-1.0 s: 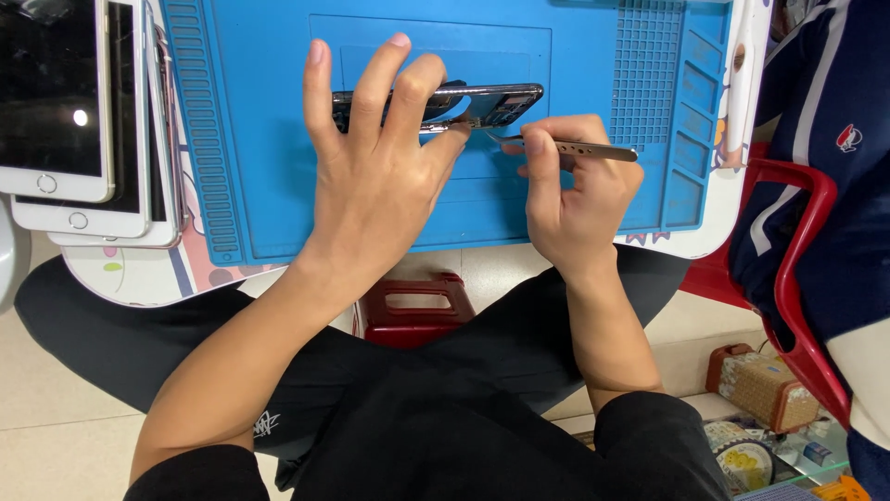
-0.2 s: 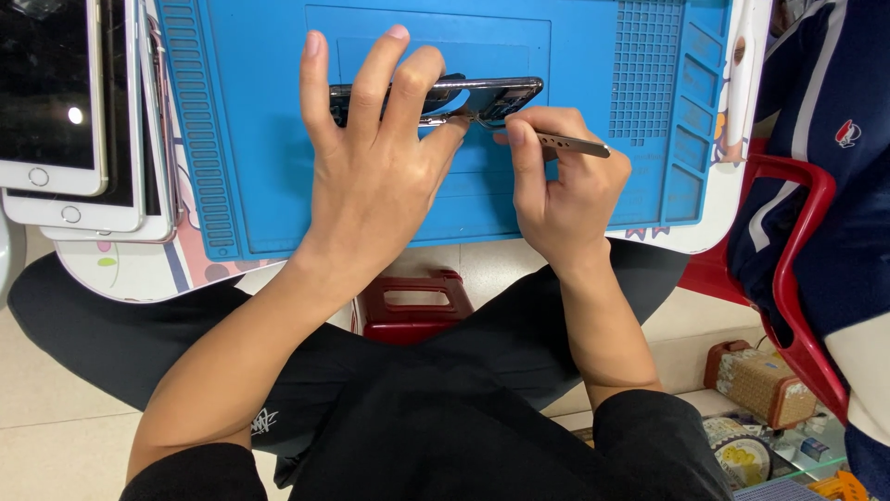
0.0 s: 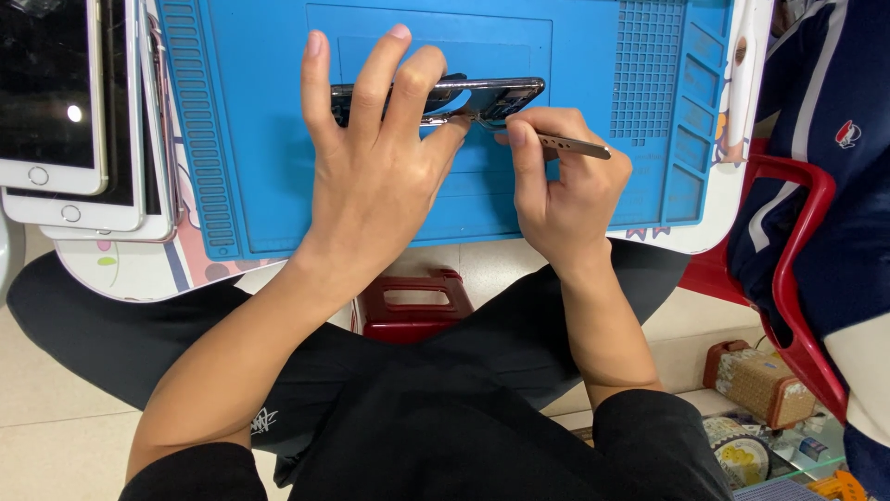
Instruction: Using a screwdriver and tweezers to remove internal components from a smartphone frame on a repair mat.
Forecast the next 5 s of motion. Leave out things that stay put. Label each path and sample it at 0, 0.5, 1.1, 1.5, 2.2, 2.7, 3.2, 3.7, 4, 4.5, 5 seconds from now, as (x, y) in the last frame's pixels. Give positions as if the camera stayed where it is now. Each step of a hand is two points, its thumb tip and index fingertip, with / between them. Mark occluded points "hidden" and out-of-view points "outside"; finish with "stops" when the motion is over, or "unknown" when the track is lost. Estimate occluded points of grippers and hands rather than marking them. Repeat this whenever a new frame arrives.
curved metal tweezers: (545, 139) (547, 145) (544, 171) (540, 165) (534, 166) (533, 166) (532, 169) (525, 171) (525, 172) (526, 172) (534, 165)
left hand: (462, 91)/(463, 107) (460, 91)/(466, 102) (461, 106)/(454, 121) (460, 113)/(451, 129) (459, 111)/(453, 126) (459, 111)/(450, 127) (458, 114)/(450, 127) (458, 118)/(453, 126) (459, 114)/(456, 123) (458, 113)/(455, 123) (460, 108)/(457, 115)
right hand: (523, 123)/(513, 128) (524, 137)/(512, 136) (523, 148)/(509, 151) (516, 146)/(505, 148) (515, 146)/(502, 149) (515, 144)/(502, 149) (514, 148)/(501, 151) (508, 149)/(499, 153) (510, 148)/(499, 151) (511, 149)/(500, 152) (513, 150)/(507, 146)

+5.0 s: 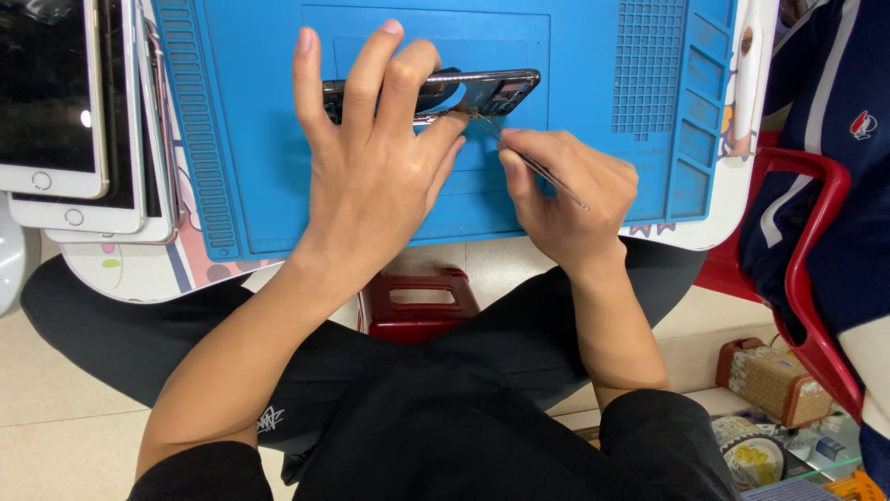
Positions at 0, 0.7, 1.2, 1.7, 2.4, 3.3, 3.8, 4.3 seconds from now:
black opened smartphone frame: (437, 92) (443, 101) (444, 99) (445, 96) (432, 74) stops
curved metal tweezers: (533, 161) (537, 156) (532, 153) (573, 123) (570, 101) (560, 78) stops
left hand: (458, 105)/(455, 113) (457, 94)/(452, 114) (458, 95)/(455, 112) (459, 95)/(464, 98) (450, 70)/(449, 90) (438, 69)/(443, 84) stops
right hand: (510, 147)/(505, 143) (515, 140)/(509, 132) (513, 137)/(508, 132) (553, 107)/(520, 152) (547, 81)/(550, 80) (539, 58)/(563, 67) stops

